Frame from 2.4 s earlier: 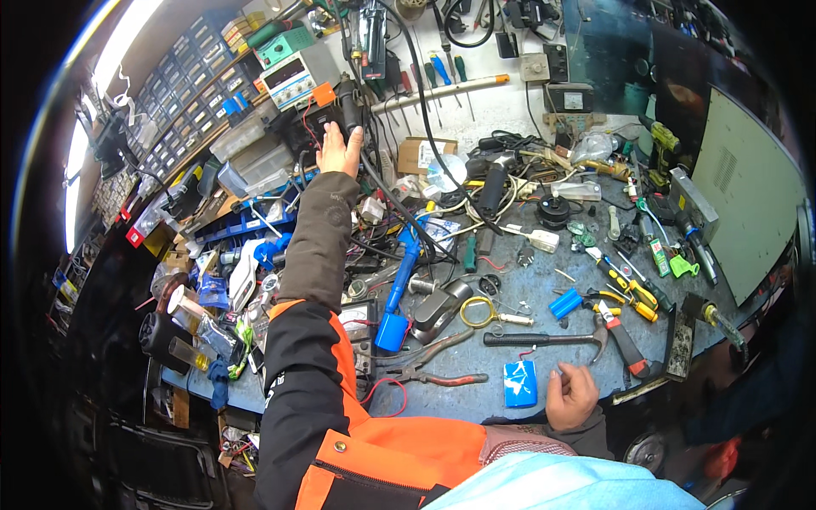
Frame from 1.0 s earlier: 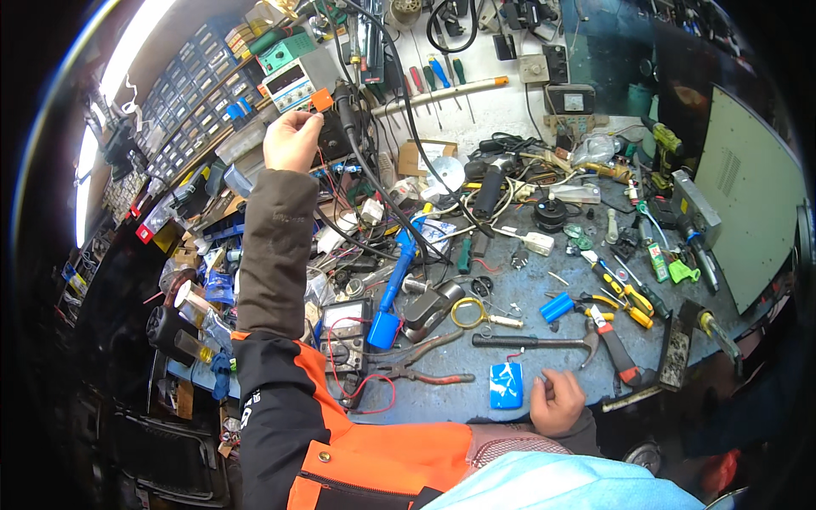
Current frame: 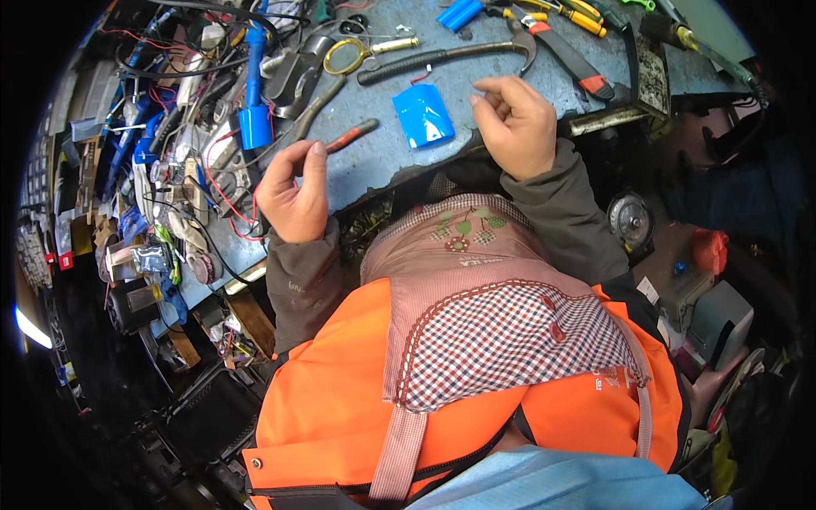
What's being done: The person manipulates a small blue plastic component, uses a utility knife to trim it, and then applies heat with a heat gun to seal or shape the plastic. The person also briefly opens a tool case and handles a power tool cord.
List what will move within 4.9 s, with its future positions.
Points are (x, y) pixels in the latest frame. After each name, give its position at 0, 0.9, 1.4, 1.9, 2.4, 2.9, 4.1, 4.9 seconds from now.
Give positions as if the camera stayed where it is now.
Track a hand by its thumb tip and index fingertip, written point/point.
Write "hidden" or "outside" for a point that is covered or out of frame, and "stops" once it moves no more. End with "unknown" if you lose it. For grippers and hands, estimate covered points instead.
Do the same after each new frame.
left hand: (315, 148)/(314, 145) (423, 147)/(421, 122) (379, 199)/(390, 166) (370, 196)/(401, 163) (367, 195)/(388, 154) (358, 204)/(373, 158) (368, 213)/(387, 185) (386, 214)/(396, 182)
right hand: (477, 101)/(479, 89) (460, 124)/(458, 113) (565, 180)/(561, 169) (654, 420)/(666, 418) (622, 442)/(640, 438) (613, 438)/(627, 430) (614, 424)/(622, 414) (656, 122)/(657, 126)

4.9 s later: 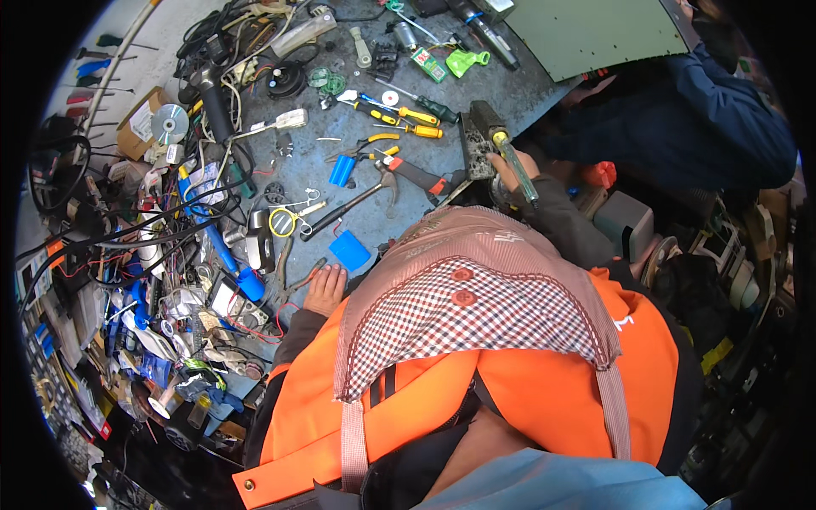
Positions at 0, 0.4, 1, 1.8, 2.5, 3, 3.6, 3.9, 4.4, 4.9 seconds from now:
metal heat gun with green handle and cord: hidden hidden hidden hidden hidden hidden hidden hidden outside (447, 323)
left hand: (345, 291)/(343, 272) (347, 287)/(349, 265) (349, 289)/(340, 261) (346, 293)/(335, 262) (347, 283)/(337, 259) (348, 284)/(338, 257) (348, 294)/(336, 262) (345, 291)/(335, 258) (348, 297)/(334, 264) (336, 300)/(327, 279)
right hand: (498, 161)/(501, 158) (513, 108)/(513, 101) outside unknown

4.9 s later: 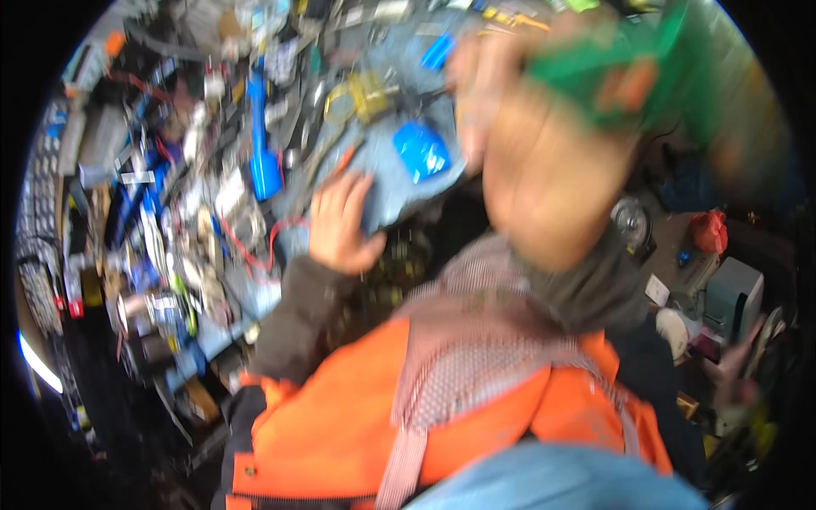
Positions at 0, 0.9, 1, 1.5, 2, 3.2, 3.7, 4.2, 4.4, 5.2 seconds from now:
metal heat gun with green handle and cord: (650, 70) (651, 263) (618, 256) (607, 239) (523, 249) (713, 262) (719, 256) (685, 300) (681, 291) (670, 308)
left hand: (377, 220)/(372, 162) (531, 242)/(534, 189) (535, 255)/(543, 194) (495, 247)/(515, 242) (480, 253)/(484, 243) (144, 301)/(156, 292) (221, 343)/(224, 308) (488, 199)/(501, 197) (550, 149)/(556, 153) (583, 115)/(587, 118)
right hand: (505, 69)/(547, 27) (582, 269)/(590, 275) (563, 280)/(563, 265) (546, 281)/(561, 259) (501, 284)/(516, 248) (672, 247)/(677, 257) (663, 230)/(671, 227) (625, 289)/(648, 266) (631, 287)/(652, 267) (629, 328)/(655, 297)

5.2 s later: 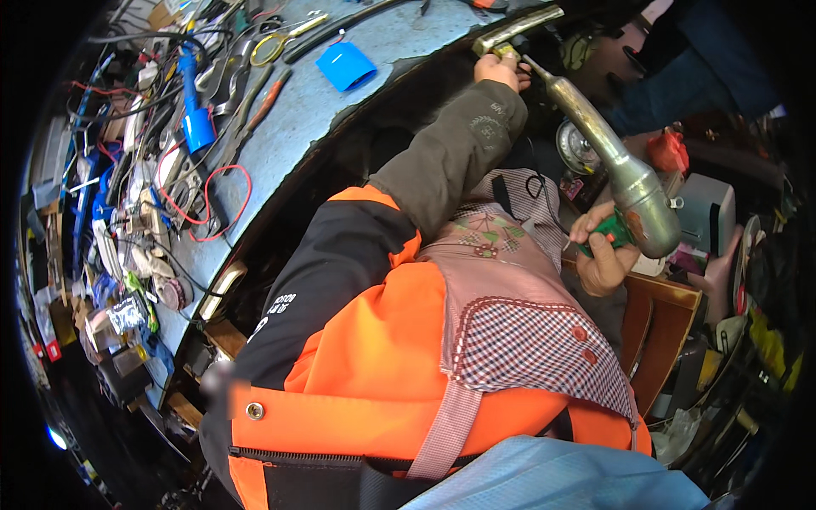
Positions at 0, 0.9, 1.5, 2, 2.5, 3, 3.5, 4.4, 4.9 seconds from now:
metal heat gun with green handle and cord: (635, 204) (565, 41) outside (500, 28) (517, 50) (505, 37) (570, 39) (517, 44) (520, 56)
left hand: (508, 55)/(513, 58) (325, 46)/(328, 32) (341, 62)/(344, 47) (340, 67)/(348, 51) (339, 58)/(342, 50) (337, 58)/(338, 51) (332, 67)/(350, 52) (338, 90)/(346, 76) (354, 80)/(347, 77)
right hand: (596, 235)/(615, 197) (561, 113)/(562, 55) (478, 16)/outside (431, 5)/outside (420, 2)/outside (409, 1)/outside (535, 31)/outside (485, 32)/(474, 8) (471, 20)/outside

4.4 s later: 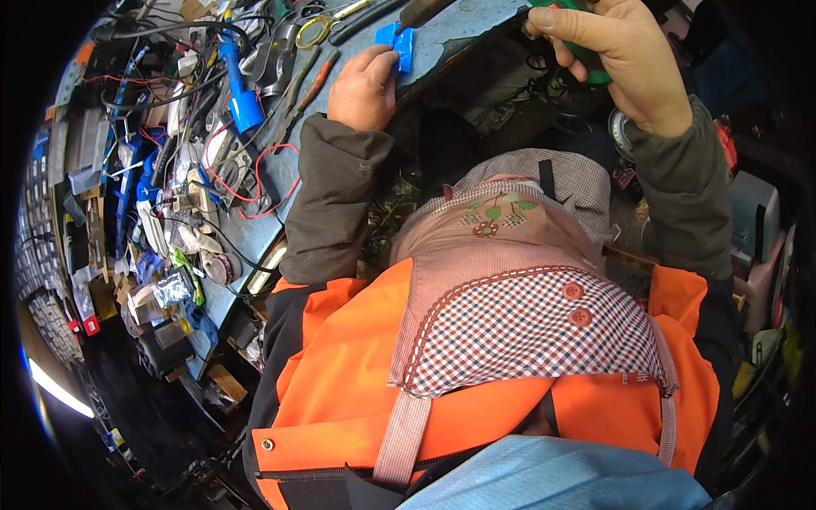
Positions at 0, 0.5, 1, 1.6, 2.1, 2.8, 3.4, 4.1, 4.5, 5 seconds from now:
metal heat gun with green handle and cord: (571, 25) (575, 39) (549, 7) (315, 15) (358, 6) (601, 16) (599, 48) (595, 36) (593, 34) (422, 13)
left hand: (390, 69)/(398, 55) (406, 60)/(398, 57) (406, 58)/(400, 57) (412, 61)/(406, 59) (412, 61)/(408, 56) (403, 58)/(399, 40) (388, 62)/(390, 53) (390, 66)/(392, 51) (393, 62)/(391, 50) (401, 54)/(393, 37)
right hand: (538, 13)/outside (524, 1)/outside outside outside outside outside (540, 3)/(537, 0) outside outside outside

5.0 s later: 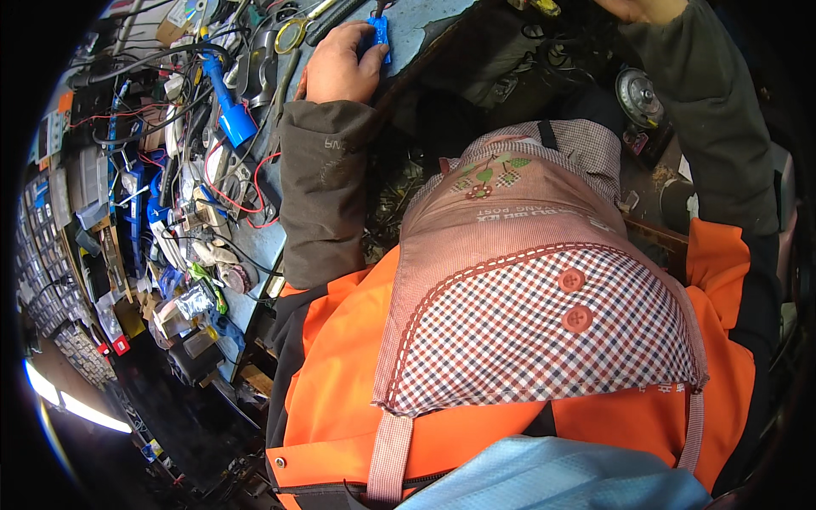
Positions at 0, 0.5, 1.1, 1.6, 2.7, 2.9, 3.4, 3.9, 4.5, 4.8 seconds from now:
blue shrink-wrapped battery pack: (377, 40) (377, 39) (374, 39) (364, 37) (354, 30) (353, 30) (354, 31) (364, 40) stops
metal heat gun with green handle and cord: (381, 6) (391, 5) (593, 19) (598, 22) (597, 19) (592, 18) (565, 15) (551, 2) (554, 7) (553, 12)
left hand: (382, 45)/(371, 28) (382, 47)/(372, 22) (381, 47)/(372, 21) (338, 57)/(362, 27) (370, 37)/(362, 23) (369, 40)/(363, 24) (367, 40)/(362, 26) (350, 36)/(357, 25) stops
right hand: outside outside outside outside (600, 34)/(570, 22) (595, 40)/(570, 28) (571, 46)/(557, 41) (556, 16)/(537, 12) outside outside

